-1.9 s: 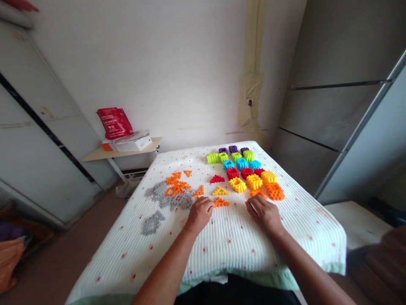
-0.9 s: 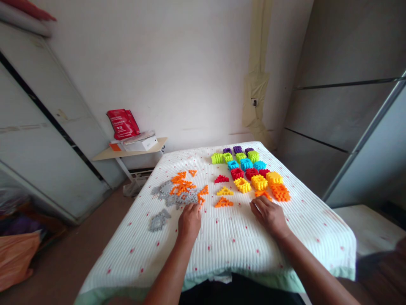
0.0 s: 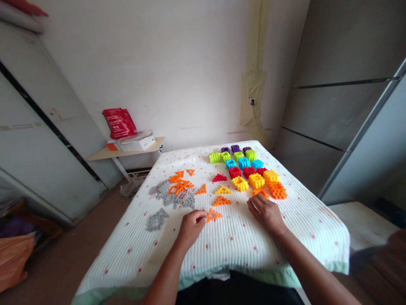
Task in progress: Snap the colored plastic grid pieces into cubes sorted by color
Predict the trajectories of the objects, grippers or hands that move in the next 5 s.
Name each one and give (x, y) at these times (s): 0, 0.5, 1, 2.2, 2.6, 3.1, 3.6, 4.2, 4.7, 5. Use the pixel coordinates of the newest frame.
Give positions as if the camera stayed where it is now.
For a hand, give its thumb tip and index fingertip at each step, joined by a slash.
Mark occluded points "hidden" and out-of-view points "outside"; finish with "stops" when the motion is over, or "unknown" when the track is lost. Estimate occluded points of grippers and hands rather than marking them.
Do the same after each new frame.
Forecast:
orange triangular grid piece: (213, 215) (215, 215) (221, 200) (221, 200) (221, 200) (221, 200) (221, 200) (221, 200) hidden hidden
orange triangular grid piece: (202, 190) (202, 190) (202, 190) (203, 189) (206, 197) (204, 209) (202, 215) (202, 212) (222, 199) (223, 199)
left hand: (203, 219)/(208, 217) (204, 221)/(210, 219) (210, 205)/(215, 207) (201, 193)/(205, 190) (206, 198)/(205, 198) (195, 209)/(207, 202) (193, 218)/(200, 215) (191, 219)/(196, 220) (212, 202)/(216, 204) (212, 202)/(217, 205)

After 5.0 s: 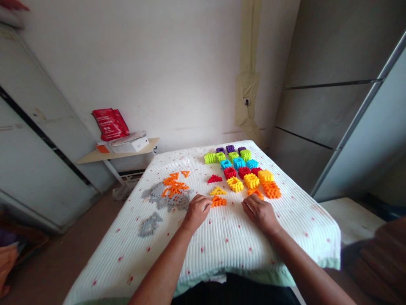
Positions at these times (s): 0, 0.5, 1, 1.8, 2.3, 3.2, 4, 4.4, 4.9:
orange triangular grid piece: hidden hidden hidden hidden hidden (193, 220) (202, 222) (213, 219) (212, 220)
left hand: (208, 204)/(213, 207) (207, 204)/(212, 208) (196, 202)/(197, 197) (168, 210)/(172, 207) unknown
right hand: (245, 203)/(246, 208) (245, 203)/(246, 208) (245, 204)/(245, 207) (245, 205)/(244, 207) (245, 205)/(244, 207) (244, 204)/(245, 208) (209, 227)/(204, 223) (218, 221)/(220, 227) (221, 216)/(220, 217)

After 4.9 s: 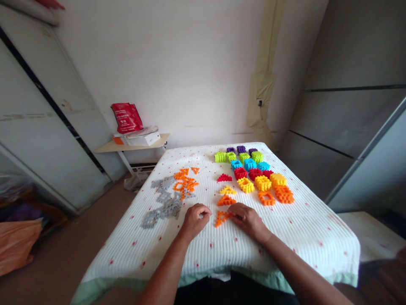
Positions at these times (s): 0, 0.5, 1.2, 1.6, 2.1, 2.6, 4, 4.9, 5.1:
orange triangular grid piece: (222, 218) (227, 195) (225, 199) (224, 200) (224, 199) (224, 199) (224, 199) hidden hidden
orange triangular grid piece: hidden hidden hidden hidden hidden hidden (182, 192) (224, 197) (224, 198)
left hand: (207, 215)/(211, 217) (205, 212)/(209, 213) (205, 212)/(209, 213) (205, 213)/(210, 213) (202, 210)/(207, 210) (186, 198)/(193, 195) (183, 196)/(184, 197) (216, 199)/(220, 196) (216, 201)/(219, 197)
right hand: (232, 214)/(230, 216) (236, 199)/(234, 201) (233, 199)/(232, 203) (233, 201)/(230, 200) (231, 202)/(227, 198) (232, 202)/(229, 196) (235, 199)/(230, 196) (233, 198)/(232, 200) (232, 198)/(231, 201)

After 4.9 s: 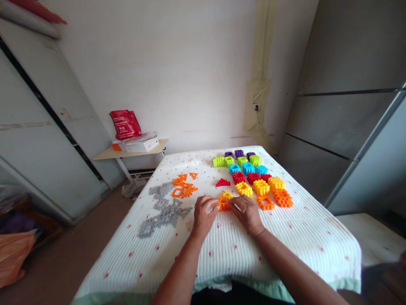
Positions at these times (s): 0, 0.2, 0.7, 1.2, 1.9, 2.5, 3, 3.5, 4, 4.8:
orange triangular grid piece: hidden hidden hidden hidden (187, 192) (211, 194) (222, 201) stops
left hand: (215, 205)/(219, 202) (214, 207)/(218, 203) (215, 208)/(218, 204) (209, 205)/(212, 199) (185, 194)/(185, 194) (202, 200)/(205, 199) (213, 206)/(216, 204) (213, 207)/(216, 205) (214, 208)/(217, 206) (184, 196)/(185, 197)

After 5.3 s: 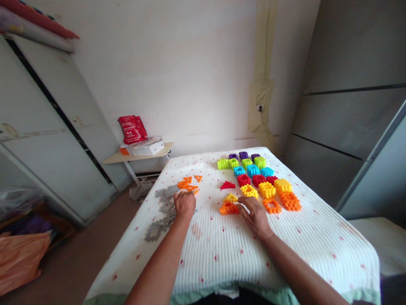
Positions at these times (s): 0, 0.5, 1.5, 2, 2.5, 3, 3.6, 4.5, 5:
orange triangular grid piece: (192, 192) (212, 205) (222, 204) (228, 202) (229, 206) stops
orange square grid piece: hidden hidden (185, 184) (185, 184) (185, 184) (185, 184) (188, 179) (195, 191) (179, 200)
left hand: (191, 196)/(192, 198) (204, 203)/(209, 199) (216, 210)/(216, 207) (221, 209)/(221, 205) (222, 210)/(222, 206) (223, 211)/(223, 206) (192, 182)/(190, 177) (198, 191)/(198, 189) (203, 182)/(201, 180)

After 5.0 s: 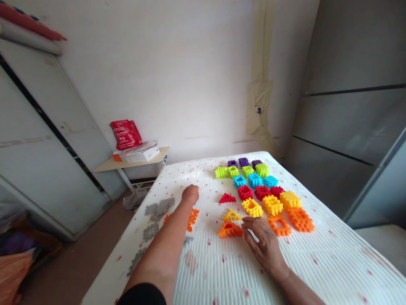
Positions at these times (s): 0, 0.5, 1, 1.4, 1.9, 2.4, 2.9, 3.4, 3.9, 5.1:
orange triangular grid piece: (196, 190) (194, 197) (219, 239) (223, 244) (218, 252) (218, 259) (226, 237) (229, 231) stops
left hand: (200, 194)/(198, 191) (186, 203)/(189, 196) (208, 245)/(214, 235) (212, 247)/(215, 242) (217, 252)/(214, 266) (216, 248)/(213, 262) (216, 246)/(216, 239) (217, 235)/(223, 229) (218, 235)/(224, 230) (198, 221)/(198, 213)
right hand: (247, 231)/(242, 229) (248, 230)/(244, 228) (235, 256)/(231, 248) (238, 258)/(233, 261) (233, 272)/(226, 273) (234, 256)/(226, 246) (239, 245)/(234, 240) (238, 232)/(236, 229) (238, 230)/(236, 230) (242, 229)/(238, 224)

